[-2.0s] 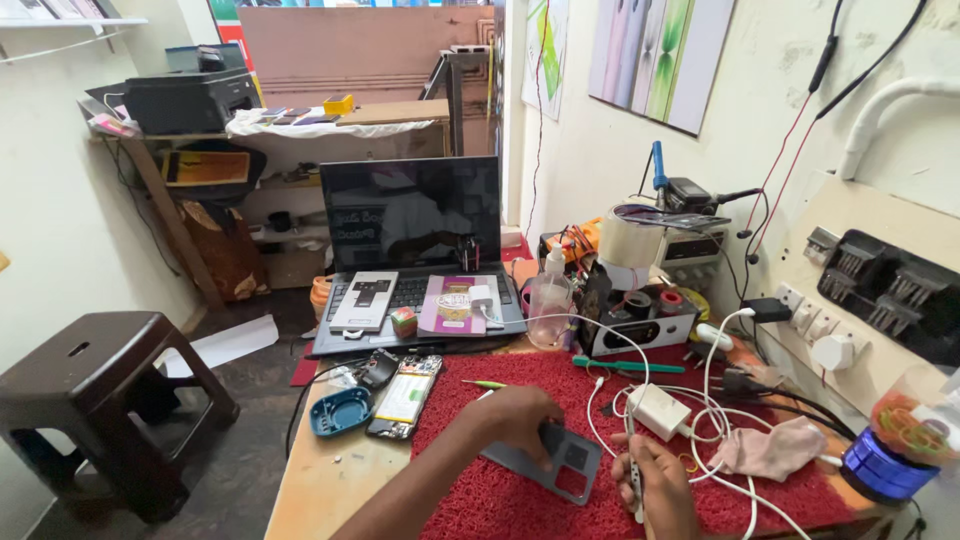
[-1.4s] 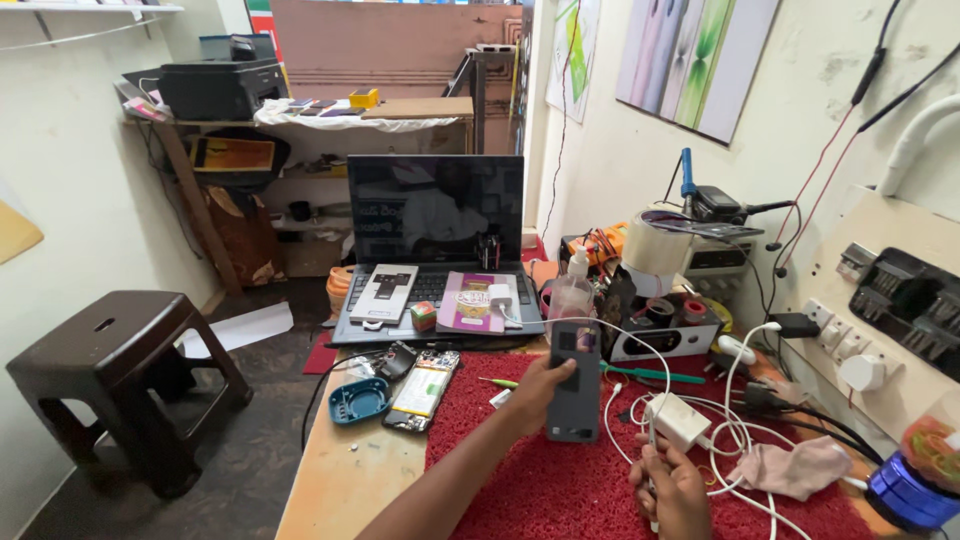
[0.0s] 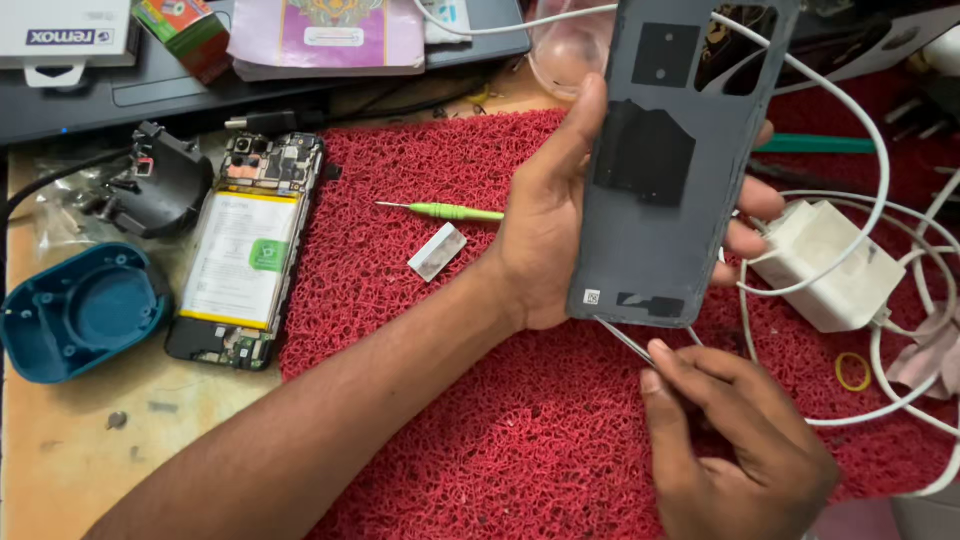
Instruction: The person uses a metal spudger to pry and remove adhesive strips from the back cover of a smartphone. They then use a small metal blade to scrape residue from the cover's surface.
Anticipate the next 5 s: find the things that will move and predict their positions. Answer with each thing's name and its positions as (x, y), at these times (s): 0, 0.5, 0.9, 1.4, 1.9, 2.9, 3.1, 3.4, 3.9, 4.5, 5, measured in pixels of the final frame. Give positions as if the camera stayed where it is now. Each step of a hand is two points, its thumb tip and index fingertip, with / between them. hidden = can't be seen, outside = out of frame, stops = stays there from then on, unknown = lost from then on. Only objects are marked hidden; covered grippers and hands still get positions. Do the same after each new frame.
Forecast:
gray phone back cover: (675, 150) (671, 167) (675, 172) (659, 177) (638, 179) (646, 196) (645, 200) (651, 206) (666, 211) (674, 213) (660, 205)
metal tweezers: (654, 364) (646, 375) (646, 377) (651, 377) (654, 373) (662, 381) (660, 383) (655, 384) (654, 380) (650, 375) (655, 381)
left hand: (587, 82)/(746, 135) (579, 105)/(727, 164) (579, 111)/(725, 173) (561, 113)/(714, 160) (537, 124)/(695, 150) (548, 135)/(696, 188) (548, 139)/(694, 192) (565, 141)/(700, 201) (578, 146)/(721, 197) (590, 139)/(740, 187) (563, 134)/(710, 189)
right hand: (652, 376)/(658, 344) (647, 384)/(657, 355) (644, 383)/(655, 358) (648, 382)/(661, 365) (648, 377)/(661, 360) (659, 384)/(671, 356) (653, 386)/(673, 358) (648, 385)/(667, 361) (648, 377)/(663, 358) (642, 374)/(659, 352) (647, 380)/(665, 358)

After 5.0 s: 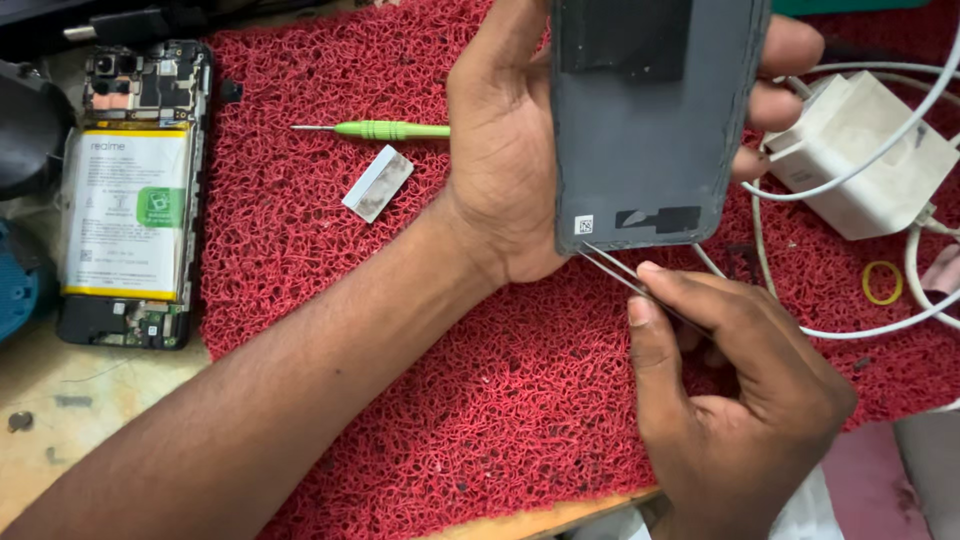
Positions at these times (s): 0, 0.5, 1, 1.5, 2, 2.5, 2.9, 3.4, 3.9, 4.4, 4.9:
gray phone back cover: (660, 63) (652, 58) (644, 54) (631, 54) (574, 207) (485, 372) (475, 402) (468, 365) (516, 385) (532, 391) (528, 382)
metal tweezers: (650, 293) (648, 286) (655, 286) (712, 301) (726, 436) (734, 289) (677, 227) (673, 274) (705, 410) (725, 401) (707, 385)
left hand: outside/(727, 34) outside/(718, 35) outside/(718, 18) outside/(698, 8) (540, 129)/(641, 133) (492, 366)/(476, 325) (491, 450)/(523, 350) (606, 359)/(500, 283) (626, 426)/(550, 337) (625, 438)/(610, 339) (615, 439)/(609, 335)
right hand: (640, 291)/(662, 264) (642, 289)/(658, 261) (646, 289)/(660, 262) (698, 300)/(726, 265) (713, 435)/(730, 410) (715, 281)/(733, 242) (662, 225)/(675, 194) (675, 279)/(687, 239) (708, 431)/(698, 378) (720, 412)/(719, 370) (709, 409)/(700, 378)

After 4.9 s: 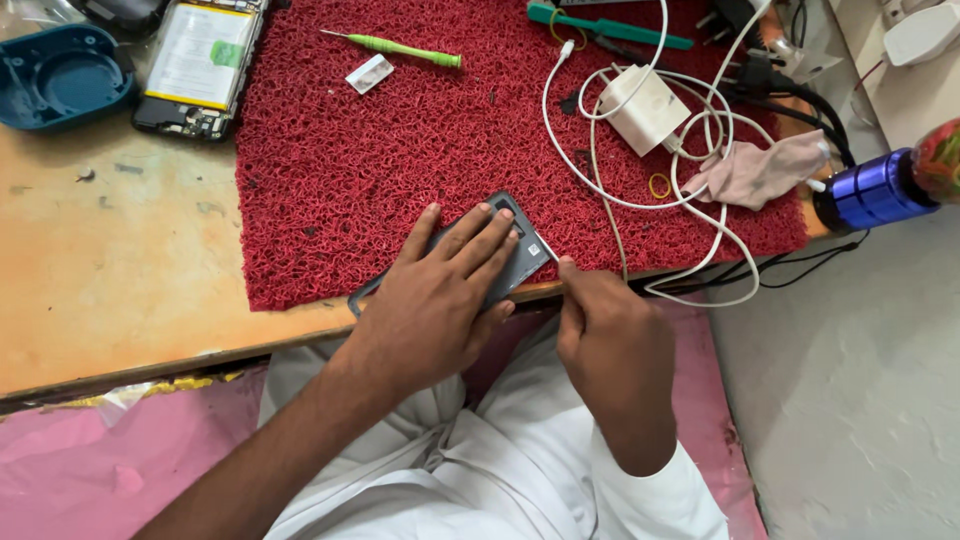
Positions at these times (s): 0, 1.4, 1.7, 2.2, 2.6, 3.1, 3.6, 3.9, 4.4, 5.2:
metal tweezers: (566, 268) (575, 276) (579, 276) (560, 253) (554, 240) (550, 240) (558, 224) (548, 211) stops
right hand: (566, 285)/(562, 265) (568, 279)/(568, 249) (576, 285)/(577, 251) (560, 256)/(555, 237) (558, 250)/(547, 237) (555, 245)/(545, 235) (567, 231)/(549, 221) (562, 216)/(540, 203) stops

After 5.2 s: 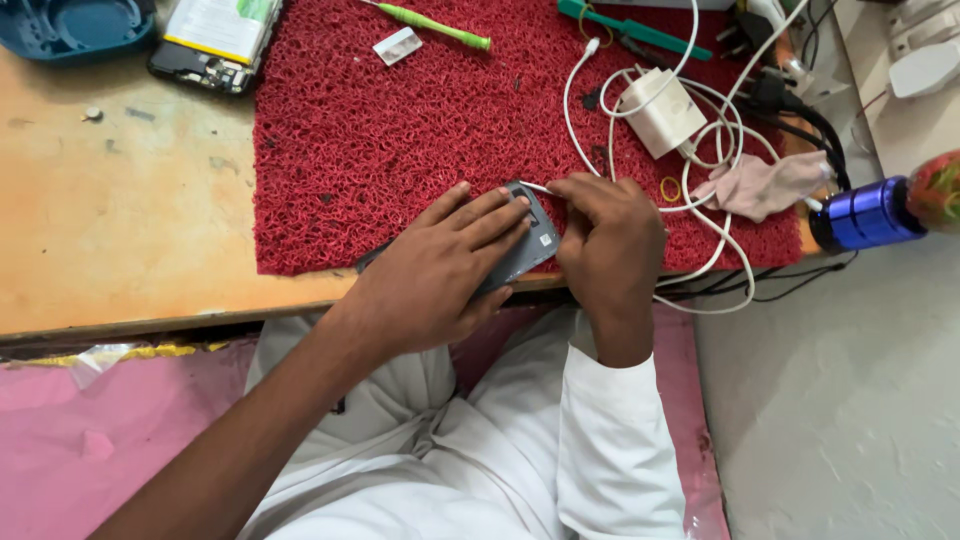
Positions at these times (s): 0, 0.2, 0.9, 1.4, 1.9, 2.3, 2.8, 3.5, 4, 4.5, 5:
metal tweezers: (559, 195) (558, 193) (561, 194) (551, 188) (548, 186) (547, 185) (544, 189) (541, 187) (550, 182) (542, 186) (523, 194)
left hand: (505, 292)/(517, 225) (499, 296)/(520, 222) (507, 295)/(520, 225) (508, 286)/(520, 242) (508, 287)/(522, 241) (496, 292)/(520, 245) (496, 296)/(519, 246) (499, 292)/(523, 244) stops
right hand: (575, 208)/(555, 183) (572, 210)/(551, 180) (577, 205)/(556, 186) (571, 201)/(547, 177) (569, 203)/(542, 179) (569, 201)/(544, 178) (564, 202)/(538, 182) (563, 208)/(534, 180) (571, 204)/(544, 178) (555, 203)/(536, 181) (545, 200)/(519, 170)

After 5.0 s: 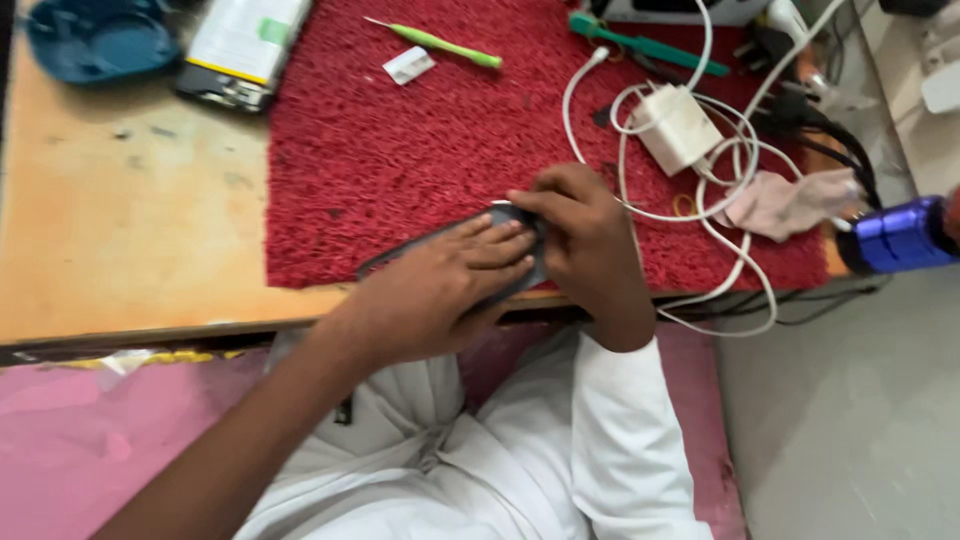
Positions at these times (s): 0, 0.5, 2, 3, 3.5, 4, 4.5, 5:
gray phone back cover: (456, 262) (458, 255) (451, 240) (451, 240) (451, 240) (445, 230) (472, 233) (478, 241)
metal tweezers: (523, 206) (573, 225) (557, 237) (549, 255) (568, 235) (593, 235) (605, 277) (590, 312)
left hand: (505, 303)/(528, 260) (507, 306)/(522, 258) (511, 194)/(506, 166) (522, 259)/(537, 232) (493, 205)/(498, 195) (487, 251)/(524, 230) (491, 324)/(522, 268) (489, 317)/(533, 276)
right hand: (546, 211)/(518, 183) (585, 239)/(569, 199) (544, 239)/(537, 222) (551, 278)/(553, 244) (575, 253)/(572, 230) (575, 236)/(588, 206) (595, 278)/(605, 259) (587, 322)/(590, 301)

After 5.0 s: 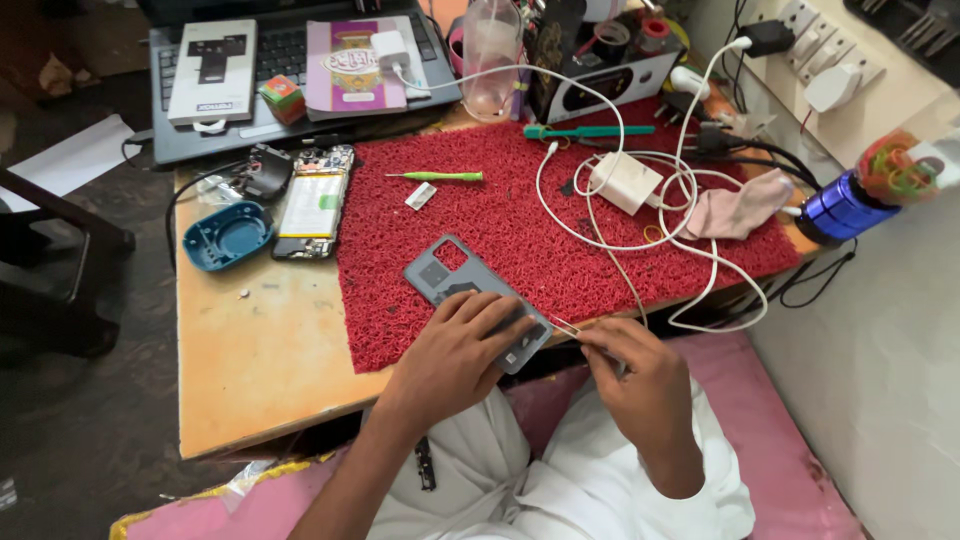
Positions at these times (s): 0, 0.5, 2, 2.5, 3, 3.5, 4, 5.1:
right hand: (586, 346)/(583, 329) (582, 348)/(576, 334) (582, 343)/(576, 327) (571, 346)/(569, 330) (566, 343)/(567, 334) stops

